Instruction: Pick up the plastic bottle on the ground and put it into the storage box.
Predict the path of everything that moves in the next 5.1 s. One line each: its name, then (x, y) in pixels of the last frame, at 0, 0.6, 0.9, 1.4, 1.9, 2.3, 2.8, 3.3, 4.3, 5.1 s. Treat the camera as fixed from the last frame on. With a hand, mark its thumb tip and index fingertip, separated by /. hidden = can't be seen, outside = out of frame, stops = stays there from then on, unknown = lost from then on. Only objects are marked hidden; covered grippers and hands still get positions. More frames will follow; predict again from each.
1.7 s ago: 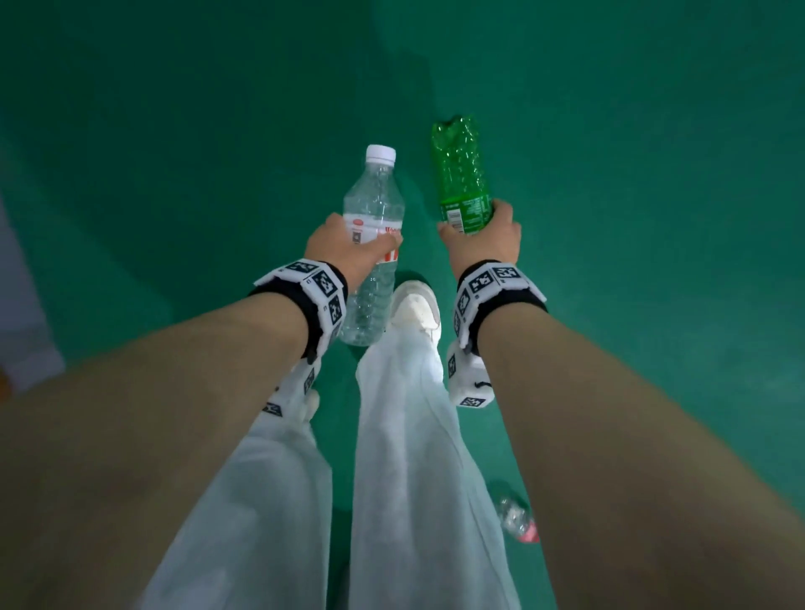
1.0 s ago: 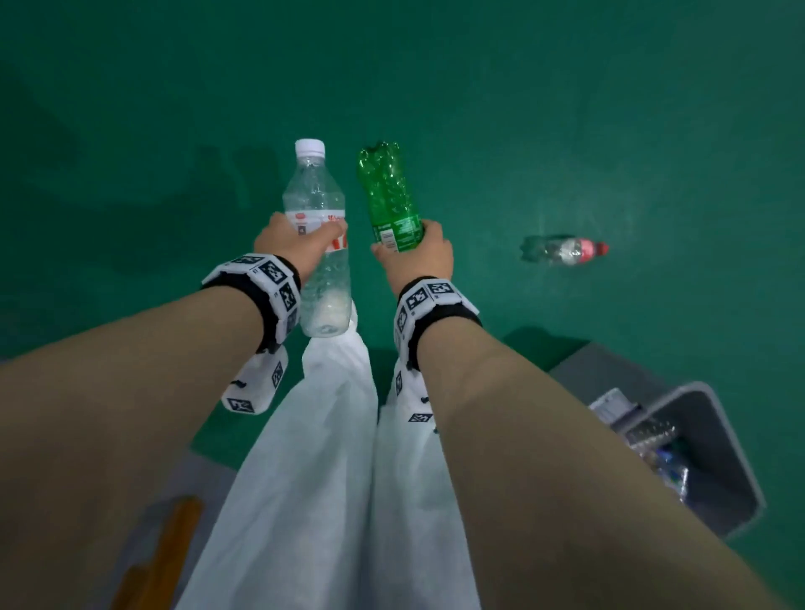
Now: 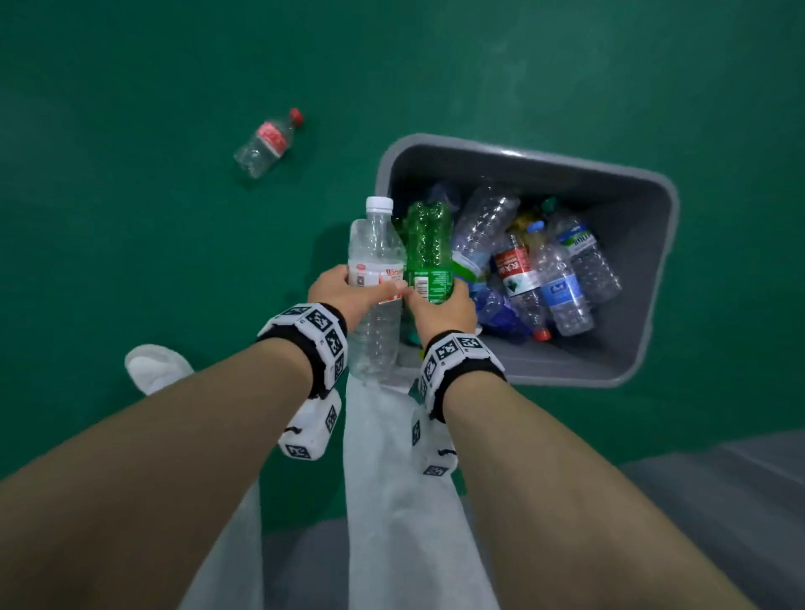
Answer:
clear bottle with white cap and red-white label: (376, 283) (442, 246) (434, 240) stops
green soda bottle with yellow cap: (430, 260) (507, 270) (500, 262) stops
small cola bottle with red cap: (269, 142) (269, 142) (269, 142) (269, 142) (269, 142) (269, 142) (286, 134) (331, 80) (493, 331) (484, 334)
left hand: (407, 283)/(384, 281) (467, 254)/(442, 251) (454, 245)/(422, 238) (411, 206)/(408, 210) (298, 130)/(299, 138) (277, 138)/(256, 135) (301, 139)/(278, 131) (329, 80)/(320, 67) (432, 285)/(425, 284) (550, 308)/(531, 311)
right hand: (407, 284)/(435, 281) (487, 281)/(509, 291) (480, 279)/(497, 283) (456, 211)/(469, 214) (329, 125)/(327, 129) (313, 147)/(309, 147) (307, 124)/(303, 128) (300, 37)/(316, 74) (489, 319)/(501, 341) (537, 354)/(521, 356)

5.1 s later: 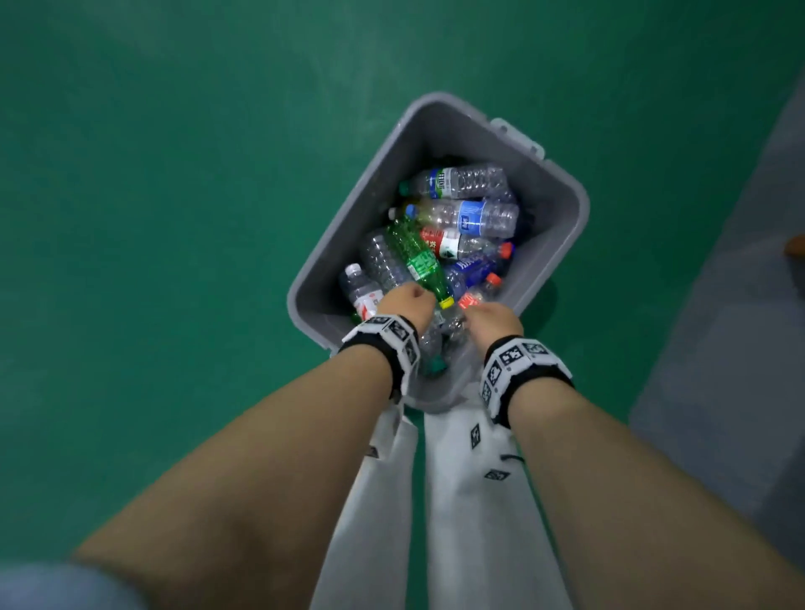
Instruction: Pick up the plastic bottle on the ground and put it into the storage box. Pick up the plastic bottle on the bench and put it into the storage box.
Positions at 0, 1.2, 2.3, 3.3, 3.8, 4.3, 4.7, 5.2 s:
clear water bottle with green cap: hidden outside outside outside (656, 573) (417, 356) (404, 322) (415, 341)
green soda bottle with yellow cap: hidden outside outside outside outside (463, 391) (427, 352) (435, 357)
left hand: (428, 293)/(429, 301) outside outside outside (584, 534)/(552, 488) (422, 365)/(409, 349) (422, 340)/(406, 326) (426, 341)/(412, 337)
right hand: (469, 311)/(463, 324) outside outside outside (615, 538)/(654, 543) (456, 356)/(498, 347) (434, 333)/(466, 327) (440, 343)/(461, 337)

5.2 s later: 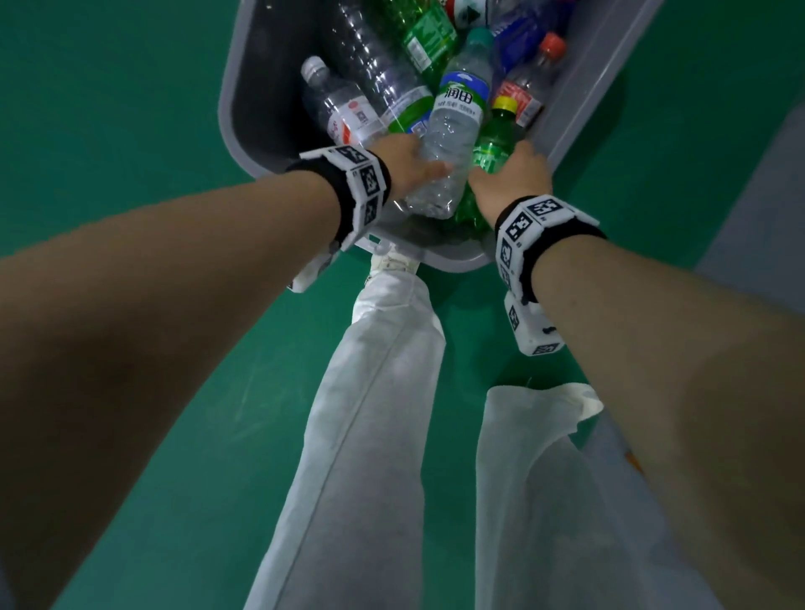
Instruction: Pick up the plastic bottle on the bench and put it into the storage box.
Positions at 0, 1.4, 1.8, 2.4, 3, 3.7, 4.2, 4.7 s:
clear water bottle with green cap: (453, 126) hidden hidden hidden hidden (510, 94) stops
clear water bottle with green cap: outside outside outside outside outside outside (606, 121) (360, 47)
clear water bottle with green cap: outside outside outside outside outside outside (714, 196) (424, 60)
left hand: (457, 157)/(430, 164) outside outside outside outside outside (588, 215)/(546, 127) (385, 122)/(330, 64)
right hand: (476, 165)/(506, 154) outside outside outside outside outside (651, 224)/(683, 223) (387, 106)/(436, 102)

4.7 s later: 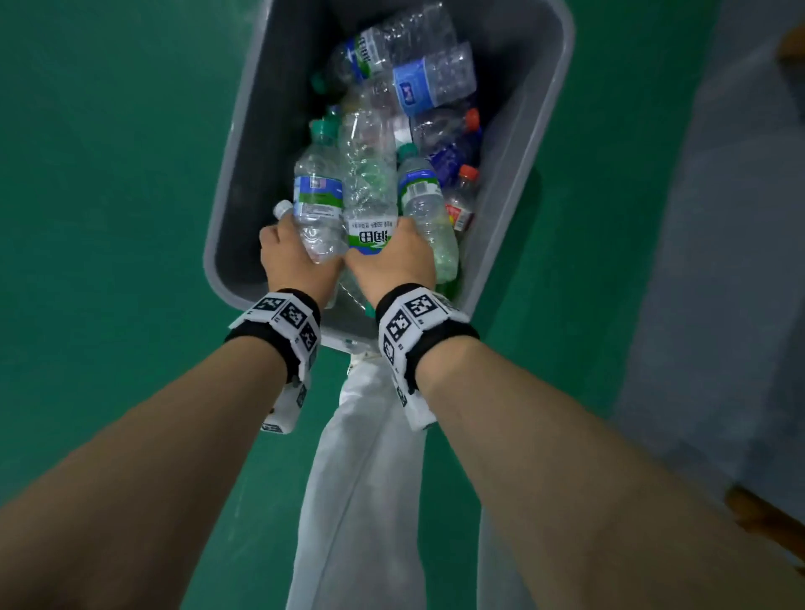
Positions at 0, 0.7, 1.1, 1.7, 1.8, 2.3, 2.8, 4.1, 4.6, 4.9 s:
clear water bottle with green cap: (318, 201) (344, 165) (340, 181) stops
clear water bottle with green cap: (370, 208) (393, 195) (385, 181) stops
clear water bottle with green cap: outside outside outside outside outside outside outside outside (614, 176) (471, 127)
white-capped bottle with floral label: outside outside outside outside outside outside outside outside (723, 245) (546, 154)
left hand: (345, 253)/(295, 215) (355, 217)/(307, 167) (358, 209)/(335, 196) (688, 270)/(673, 263) (777, 304)/(757, 298) outside outside outside (590, 249)/(523, 202) (465, 189)/(408, 159)
right hand: (345, 245)/(384, 234) (373, 219)/(422, 210) (395, 227)/(427, 232) (728, 341)/(698, 341) outside/(780, 379) outside outside outside (622, 249)/(644, 246) (502, 175)/(534, 169)

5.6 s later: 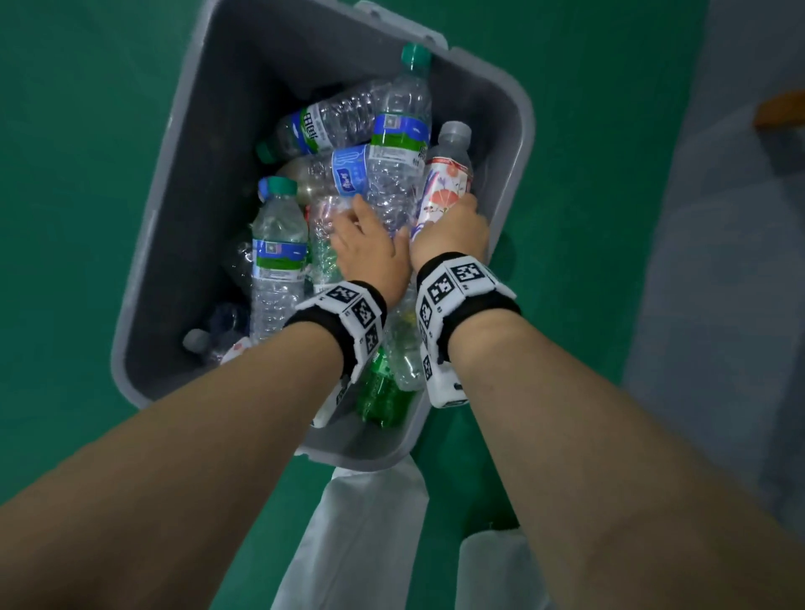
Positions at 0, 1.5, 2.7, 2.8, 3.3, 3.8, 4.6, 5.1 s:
clear water bottle with green cap: (398, 145) (435, 124) stops
small Fanta bottle with orange label: outside outside outside outside outside (593, 291) (212, 315) (208, 297)
tall water bottle with red cap and red-white label: outside outside outside outside outside outside (305, 346) (280, 337)
left hand: (402, 225)/(352, 193) outside outside outside outside (614, 359)/(546, 309) (221, 351)/(186, 345) (220, 336)/(172, 325)
right hand: (425, 219)/(459, 204) outside outside outside outside outside (269, 383)/(317, 365) (257, 351)/(308, 348)

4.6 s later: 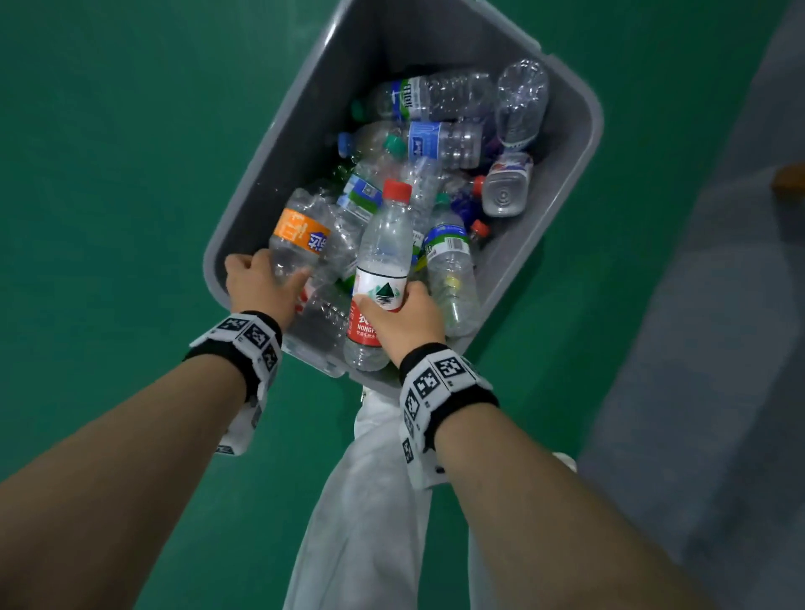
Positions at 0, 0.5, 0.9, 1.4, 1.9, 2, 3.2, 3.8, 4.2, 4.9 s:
small Fanta bottle with orange label: (299, 236) (291, 224) stops
tall water bottle with red cap and red-white label: (381, 274) (356, 265) (354, 268) (386, 249) (377, 271) stops
clear bottle with blue cap and blue label: outside outside outside outside outside outside outside outside outside (527, 197)
white-capped bottle with floral label: outside outside outside outside outside outside outside outside outside (598, 240)
left hand: (308, 265)/(273, 256) (299, 257)/(258, 239) (363, 287)/(330, 249) (391, 272)/(366, 248) (577, 214)/(557, 210) (658, 220)/(642, 215) outside outside outside (533, 279)/(468, 240)
right hand: (352, 294)/(386, 294) (340, 270)/(374, 282) (390, 283)/(409, 289) (470, 307)/(469, 297) (642, 262)/(626, 255) (725, 267)/(707, 258) outside outside outside (567, 260)/(571, 263)

